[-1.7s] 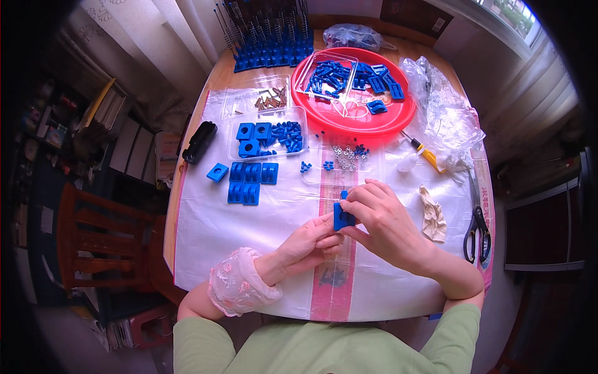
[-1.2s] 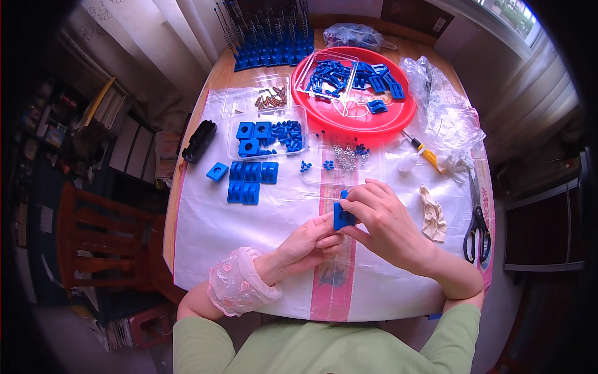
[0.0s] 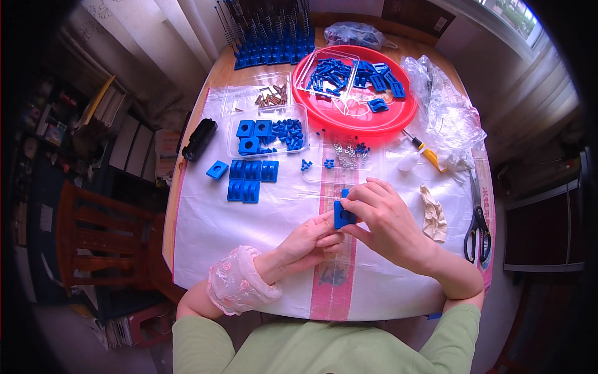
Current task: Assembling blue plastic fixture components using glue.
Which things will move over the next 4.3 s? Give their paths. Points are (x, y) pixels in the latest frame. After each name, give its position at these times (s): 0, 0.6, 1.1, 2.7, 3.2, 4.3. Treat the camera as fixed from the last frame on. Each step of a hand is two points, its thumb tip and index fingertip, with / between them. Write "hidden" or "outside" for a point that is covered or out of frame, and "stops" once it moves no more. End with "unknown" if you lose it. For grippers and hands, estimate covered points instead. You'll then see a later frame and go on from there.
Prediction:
right hand: (351, 229)/(346, 205) (350, 229)/(347, 205) (350, 234)/(349, 203) (411, 183)/(409, 179) (384, 204)/(383, 202) (394, 204)/(396, 201)

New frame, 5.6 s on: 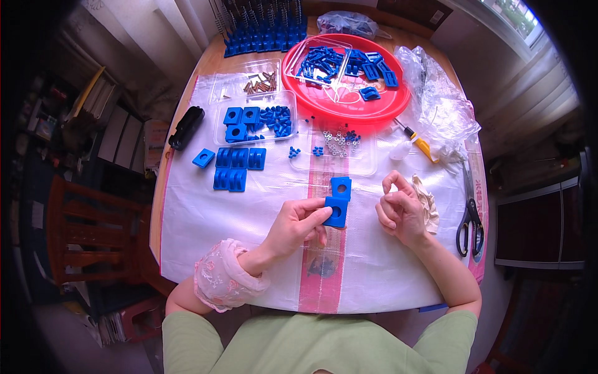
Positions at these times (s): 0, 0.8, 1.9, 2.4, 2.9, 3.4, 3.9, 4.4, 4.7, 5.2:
right hand: (389, 193)/(389, 190) (384, 190)/(386, 186) (387, 194)/(389, 199) (378, 196)/(377, 190) (382, 188)/(376, 190) (382, 188)/(372, 193) (380, 190)/(371, 195) (377, 194)/(376, 191) (383, 187)/(382, 184) (392, 179)/(387, 178)

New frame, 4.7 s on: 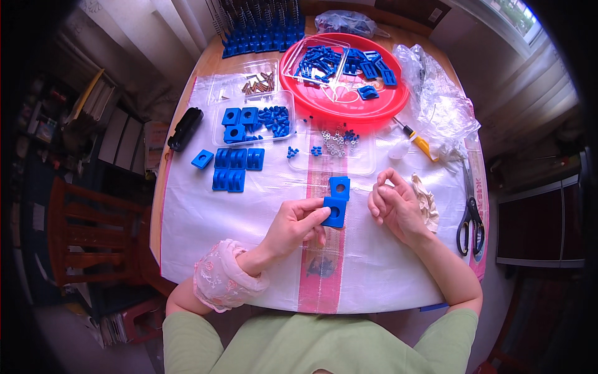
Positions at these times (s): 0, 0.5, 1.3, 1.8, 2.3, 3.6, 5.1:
blue square plastic fixture with round hole: (334, 212) (334, 212) (334, 211) (334, 211) (334, 211) (334, 212) (344, 225)
right hand: (382, 186)/(380, 183) (391, 178)/(386, 177) (392, 175)/(386, 172) (390, 175)/(385, 173) (390, 178)/(390, 174) (390, 182)/(390, 179) (352, 223)/(356, 220)

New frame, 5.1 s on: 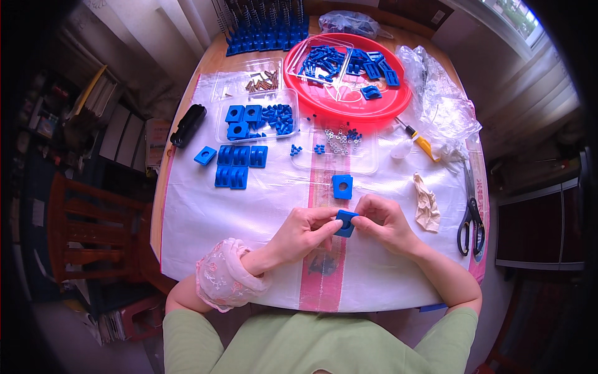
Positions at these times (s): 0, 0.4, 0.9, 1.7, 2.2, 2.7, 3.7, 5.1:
right hand: (354, 222)/(358, 218) (355, 223)/(361, 225) (355, 225)/(361, 226) stops

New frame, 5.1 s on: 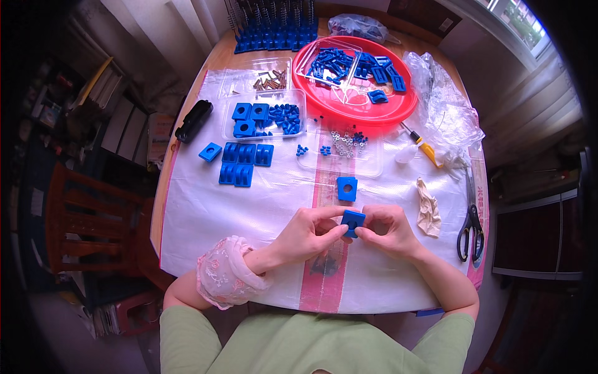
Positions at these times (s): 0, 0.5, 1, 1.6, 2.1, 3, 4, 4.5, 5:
blue square plastic fixture with round hole: (352, 223) (352, 224) (352, 223) (352, 223) (351, 221) (351, 221) (354, 225) (355, 223) (251, 199)
left hand: (344, 229)/(356, 212) (345, 228)/(357, 211) (345, 229)/(356, 212) (345, 228)/(355, 213) (343, 226)/(353, 209) (344, 226)/(354, 210) (345, 230)/(357, 212) (345, 227)/(350, 213) (240, 203)/(237, 187)

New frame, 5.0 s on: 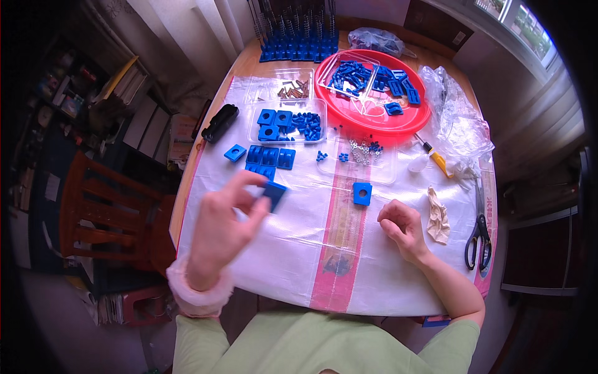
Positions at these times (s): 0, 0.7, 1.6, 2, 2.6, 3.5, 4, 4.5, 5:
blue square plastic fixture with round hole: (272, 196) (223, 171) stops
left hand: (261, 199)/(259, 185) (221, 167)/(220, 167) (332, 218)/(337, 218) (377, 217)/(386, 211) (376, 221)/(385, 214) (373, 224)/(383, 219) (376, 223)/(385, 215) (374, 223)/(382, 221) (357, 225)/(370, 201)
right hand: (382, 223)/(383, 223) (380, 223)/(381, 223) (378, 216)/(378, 227) (386, 212)/(377, 228) (382, 217)/(373, 227) (379, 223)/(375, 231) (384, 216)/(378, 234) (381, 225)/(378, 239) (386, 210)/(380, 210)

